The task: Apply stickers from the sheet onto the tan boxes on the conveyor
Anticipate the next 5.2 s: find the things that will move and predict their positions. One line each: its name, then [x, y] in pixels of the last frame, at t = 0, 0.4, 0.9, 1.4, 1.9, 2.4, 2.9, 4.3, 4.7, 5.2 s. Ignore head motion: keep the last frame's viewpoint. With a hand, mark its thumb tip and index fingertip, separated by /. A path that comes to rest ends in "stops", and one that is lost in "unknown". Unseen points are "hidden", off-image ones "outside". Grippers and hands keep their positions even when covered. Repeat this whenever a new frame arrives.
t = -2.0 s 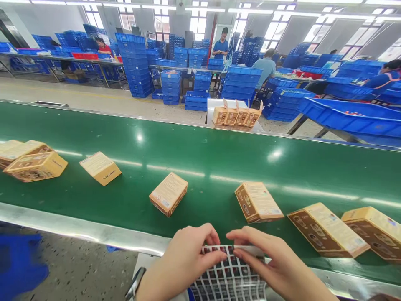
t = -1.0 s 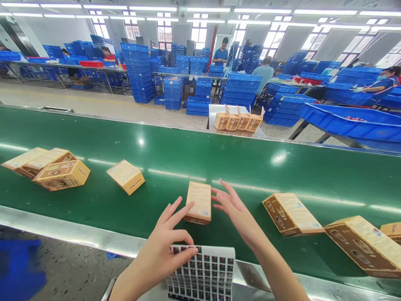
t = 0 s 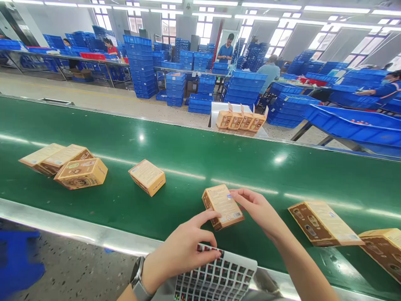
sheet of holographic stickers: [216, 277] [224, 280] [239, 286] [232, 293] [228, 300] outside outside outside outside outside
left hand: [216, 255]/[217, 260] [229, 260]/[229, 263] [242, 263]/[240, 268] [221, 270]/[215, 279] [216, 284]/[212, 290] outside [213, 296]/[211, 300] [230, 296]/outside [247, 289]/[245, 297] outside/[268, 299]
right hand: [229, 190]/[227, 198] [237, 193]/[236, 199] [279, 190]/[279, 186] [302, 224]/[291, 219] [277, 226]/[267, 224] [232, 235]/[230, 238] [305, 229]/[300, 234] [251, 289]/[241, 296] [285, 295]/[273, 295] [290, 220]/[282, 223]

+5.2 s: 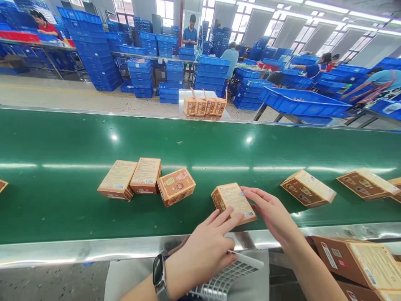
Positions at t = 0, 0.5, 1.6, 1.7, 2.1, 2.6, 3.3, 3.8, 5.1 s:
sheet of holographic stickers: [226, 274] [241, 271] [203, 276] [203, 275] [222, 271] [224, 277] [241, 269] [251, 271] [215, 271]
tan and brown box: [176, 186] [176, 186] [229, 197] [229, 205] [259, 202] stops
left hand: [237, 260]/[231, 257] [248, 256]/[243, 255] [207, 283]/[205, 285] [214, 285]/[210, 285] [217, 260]/[215, 265] [222, 252]/[218, 264] [257, 249]/[257, 254] [271, 248]/[268, 251] [201, 257]/[202, 260]
right hand: [242, 189]/[239, 193] [249, 191]/[250, 195] [235, 216]/[236, 172] [234, 224]/[240, 177] [247, 221]/[238, 198] [249, 261]/[226, 253] [270, 190]/[266, 193] [278, 189]/[279, 190] [226, 255]/[233, 264]

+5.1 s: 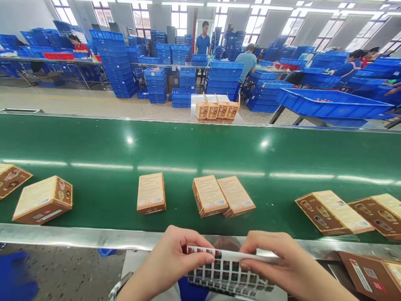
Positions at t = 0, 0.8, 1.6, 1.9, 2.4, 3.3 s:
sheet of holographic stickers: [227, 273] [233, 274] [240, 281] [250, 279] [266, 274] [317, 279]
left hand: [213, 256]/[214, 260] [229, 243]/[223, 261] [243, 249]/[241, 264] [245, 251]/[241, 261] [267, 245]/[260, 258] [304, 247]/[295, 258]
right hand: [238, 259]/[246, 269] [250, 261]/[245, 260] [249, 249]/[246, 253] [256, 241]/[251, 248] [272, 245]/[269, 236] [330, 235]/[317, 244]

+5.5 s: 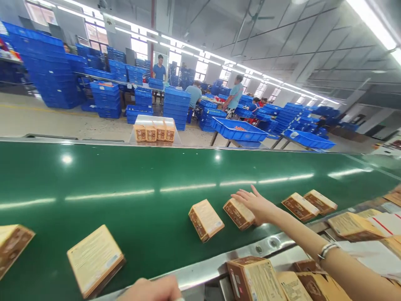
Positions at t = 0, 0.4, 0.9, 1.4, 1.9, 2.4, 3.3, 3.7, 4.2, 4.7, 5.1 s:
tan and brown box: [239, 212] [221, 216] [193, 231] [121, 237] [112, 245] stops
tan and brown box: [206, 220] [203, 221] [176, 239] [94, 247] [71, 259] stops
tan and brown box: [95, 260] [95, 260] [118, 260] [24, 263] [17, 268] stops
tan and brown box: [13, 247] [13, 247] [13, 247] outside outside stops
right hand: [252, 224]/[227, 197] [232, 233]/[208, 203] [195, 253]/[180, 215] [109, 270]/[116, 216] [144, 243]/[134, 229] [119, 297]/outside [128, 290]/[118, 297] [150, 219]/[156, 227] [166, 220]/[170, 226] [159, 258]/[158, 257] [159, 270]/[150, 269]

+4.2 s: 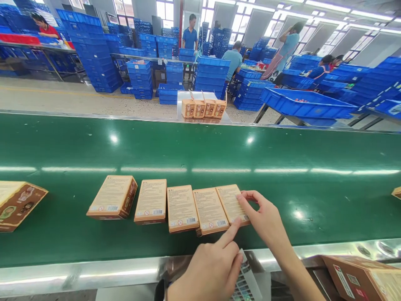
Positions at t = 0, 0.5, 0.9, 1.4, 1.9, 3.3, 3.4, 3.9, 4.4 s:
sheet of holographic stickers: [246, 280] [252, 272] [244, 274] [251, 273] [256, 284] [257, 269] [253, 270] [266, 271] [279, 275]
left hand: [236, 255]/[235, 266] [230, 236]/[230, 257] [235, 235]/[232, 254] [240, 245]/[246, 254] [254, 247]/[252, 262] [257, 220]/[262, 223] [259, 220]/[265, 218] [275, 220]/[279, 210] [276, 227]/[267, 240]
right hand: [238, 195]/[238, 201] [251, 230]/[243, 228] [250, 240]/[243, 238] [268, 197]/[267, 208] [267, 193]/[269, 203] [290, 195]/[292, 205] [283, 190]/[291, 200] [290, 191]/[296, 199] [316, 185]/[320, 170]

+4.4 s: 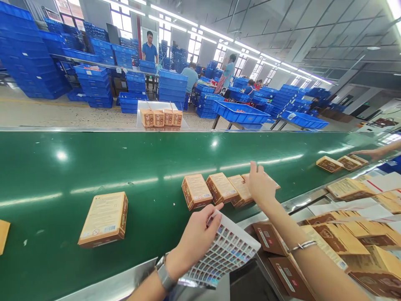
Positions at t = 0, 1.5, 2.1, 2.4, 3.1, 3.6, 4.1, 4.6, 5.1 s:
sheet of holographic stickers: [222, 253] [156, 279] [168, 291] [173, 287] [170, 281] [177, 273] [190, 277] [193, 272] [192, 274]
left hand: [220, 213]/[214, 226] [182, 261]/[182, 246] [184, 262]/[179, 277] [184, 258]/[181, 269] [179, 235]/[178, 246] [191, 231]/[189, 239] [195, 238]/[203, 239] [195, 234]/[201, 239] [195, 241]/[201, 246]
right hand: [248, 174]/[250, 164] [187, 253]/[184, 238] [200, 262]/[197, 267] [212, 254]/[197, 259] [219, 183]/[219, 188] [227, 179]/[233, 175] [212, 230]/[205, 232] [232, 190]/[234, 191] [231, 175]/[236, 180]

